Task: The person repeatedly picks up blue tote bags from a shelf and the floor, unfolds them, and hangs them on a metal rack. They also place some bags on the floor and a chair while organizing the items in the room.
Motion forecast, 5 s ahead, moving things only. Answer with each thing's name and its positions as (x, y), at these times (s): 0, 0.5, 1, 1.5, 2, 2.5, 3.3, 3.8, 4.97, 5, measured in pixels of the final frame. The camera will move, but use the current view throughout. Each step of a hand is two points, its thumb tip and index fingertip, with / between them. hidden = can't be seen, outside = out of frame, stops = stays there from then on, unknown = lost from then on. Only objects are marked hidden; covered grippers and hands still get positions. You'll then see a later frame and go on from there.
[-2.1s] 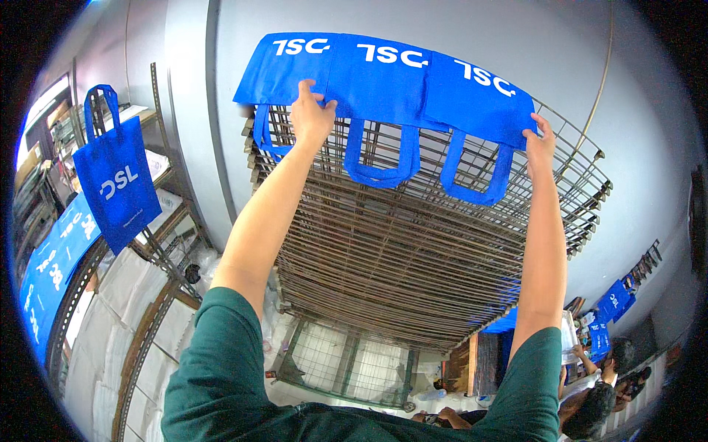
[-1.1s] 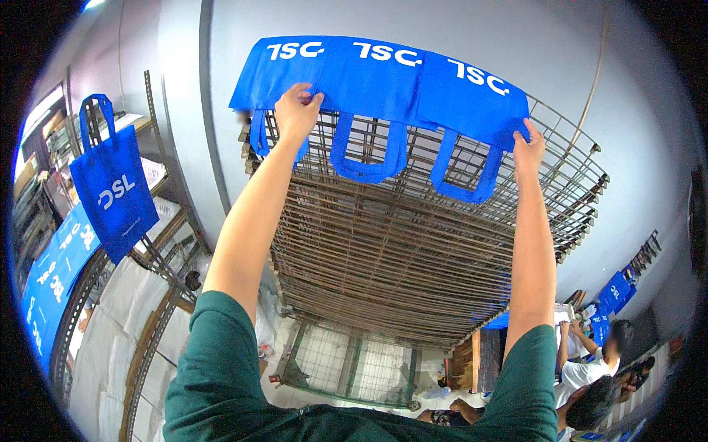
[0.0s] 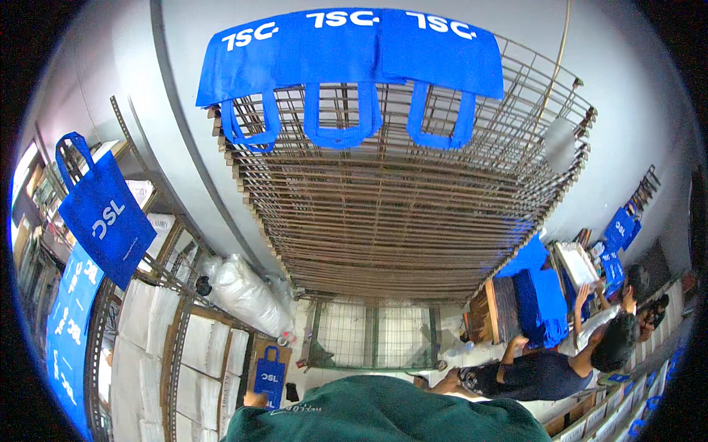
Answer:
blue tote bag with white logo: hidden hidden (565, 302) (565, 302) (565, 302) (481, 333) (503, 287) (538, 165) (523, 60) (522, 60)
left hand: (261, 392)/(253, 395) (305, 359)/(297, 354) (310, 352)/(306, 353) (362, 360)/(360, 343) (446, 336)/(437, 320) (469, 302)/(462, 311) (514, 249)/(505, 255) (563, 51)/outside (492, 59)/(485, 43) (493, 60)/(486, 43)
right hand: (444, 394)/(451, 392) (442, 362)/(449, 356) (445, 396)/(455, 392) (444, 393)/(450, 391) (436, 412)/(445, 408) (430, 410)/(437, 399) (525, 325)/(505, 300) (538, 251)/(553, 230) (554, 105)/(552, 98) (554, 105)/(552, 97)

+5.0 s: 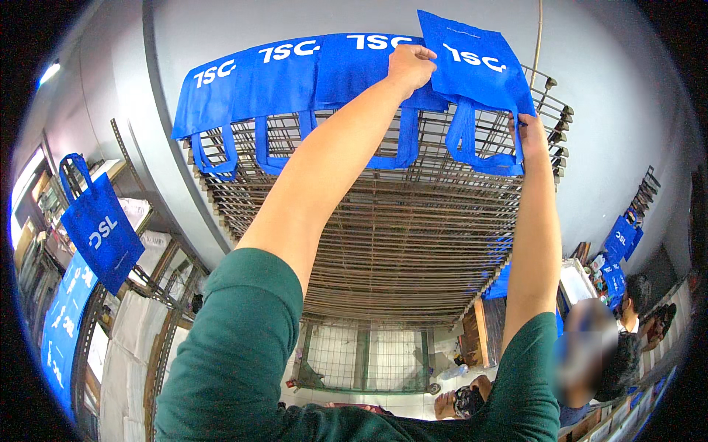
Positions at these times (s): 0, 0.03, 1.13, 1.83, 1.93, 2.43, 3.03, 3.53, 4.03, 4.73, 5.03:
blue tote bag with white logo: (476, 69) (475, 69) (472, 79) (488, 85) stops
blue tote bag with white logo: hidden hidden hidden hidden hidden (498, 330) (438, 345) (441, 294) (441, 281) (541, 343) (582, 265)
left hand: (437, 73)/(431, 57) (439, 73)/(432, 57) (432, 91)/(426, 83) (383, 335)/(380, 311) (358, 373)/(356, 353) (389, 356)/(380, 354) (432, 322)/(437, 322) (418, 257)/(450, 247) (326, 282)/(387, 279) (477, 370)/(501, 326) (545, 257)/(562, 209)
right hand: (517, 113)/(516, 105) (517, 113)/(515, 104) (520, 120)/(529, 108) (443, 353)/(451, 350) (437, 379)/(437, 381) (480, 368)/(461, 360) (441, 381)/(402, 377) (504, 325)/(468, 310) (498, 358)/(511, 329) (584, 392)/(600, 358) (628, 328)/(643, 311)

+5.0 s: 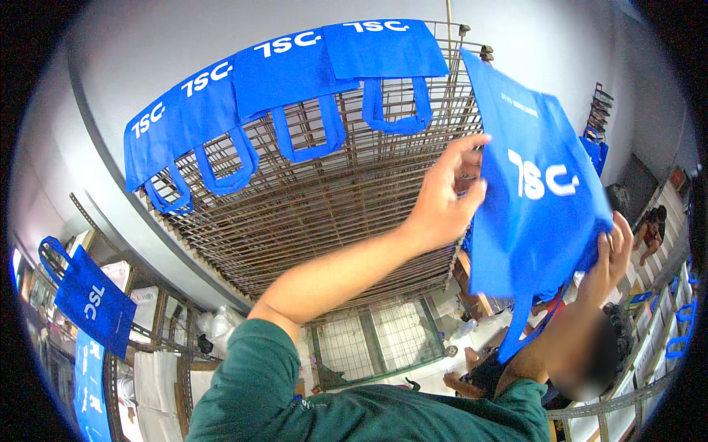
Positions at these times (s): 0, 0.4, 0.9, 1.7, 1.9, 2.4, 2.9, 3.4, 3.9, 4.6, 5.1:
blue tote bag with white logo: (533, 186) (501, 58) (461, 37) (457, 38) (457, 42) (456, 45) (455, 46) (460, 46) hidden hidden hidden
blue tote bag with white logo: hidden hidden hidden hidden hidden (466, 336) (466, 336) (466, 336) (466, 336) (425, 342) (285, 328)
left hand: (484, 188)/(485, 137) (458, 67)/(454, 29) (431, 48)/(427, 35) (429, 49)/(422, 38) (427, 54)/(422, 44) (427, 61)/(421, 53) (428, 62)/(421, 52) (446, 65)/(428, 35) (408, 348)/(397, 354) (422, 333)/(431, 345) (306, 342)/(317, 340)
right hand: (607, 234)/(618, 213) (560, 117)/(558, 89) (513, 71)/(513, 58) (502, 63)/(505, 55) (500, 66)/(504, 59) (496, 72)/(500, 65) (498, 74)/(505, 68) (511, 80)/(524, 82) (515, 237)/(519, 226) (488, 332)/(492, 323) (428, 360)/(427, 368)

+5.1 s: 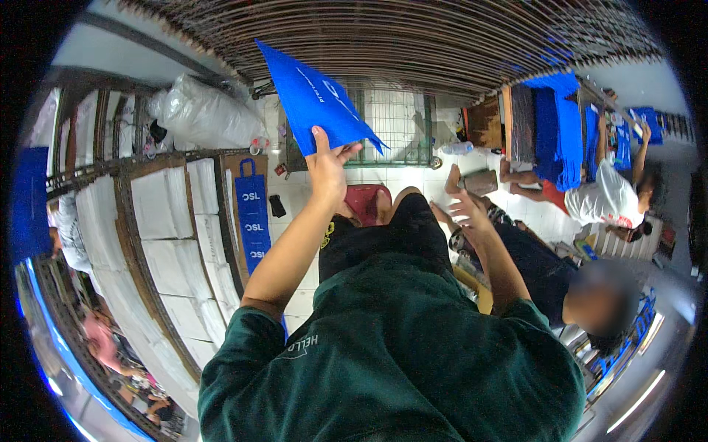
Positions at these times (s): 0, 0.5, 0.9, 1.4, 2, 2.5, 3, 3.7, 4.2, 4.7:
blue tote bag with white logo: (315, 105) (293, 196) (401, 160) (454, 150) (424, 153) (378, 147) (391, 161) (333, 131) (299, 104) (304, 98)
left hand: (315, 126)/(331, 121) (279, 216)/(291, 209) (345, 290)/(326, 310) (380, 301)/(355, 313) (352, 250)/(337, 258) (350, 139)/(353, 142) (360, 143)/(361, 140) (315, 132)/(314, 123) (310, 156)/(300, 158) (327, 170)/(323, 171)
right hand: (462, 192)/(451, 198) (356, 156)/(346, 160) (427, 145)/(424, 139) (450, 142)/(449, 137) (425, 141)/(423, 138) (414, 157)/(415, 154) (414, 156)/(413, 154) (377, 134)/(379, 129) (331, 110)/(330, 108) (339, 104)/(338, 100)

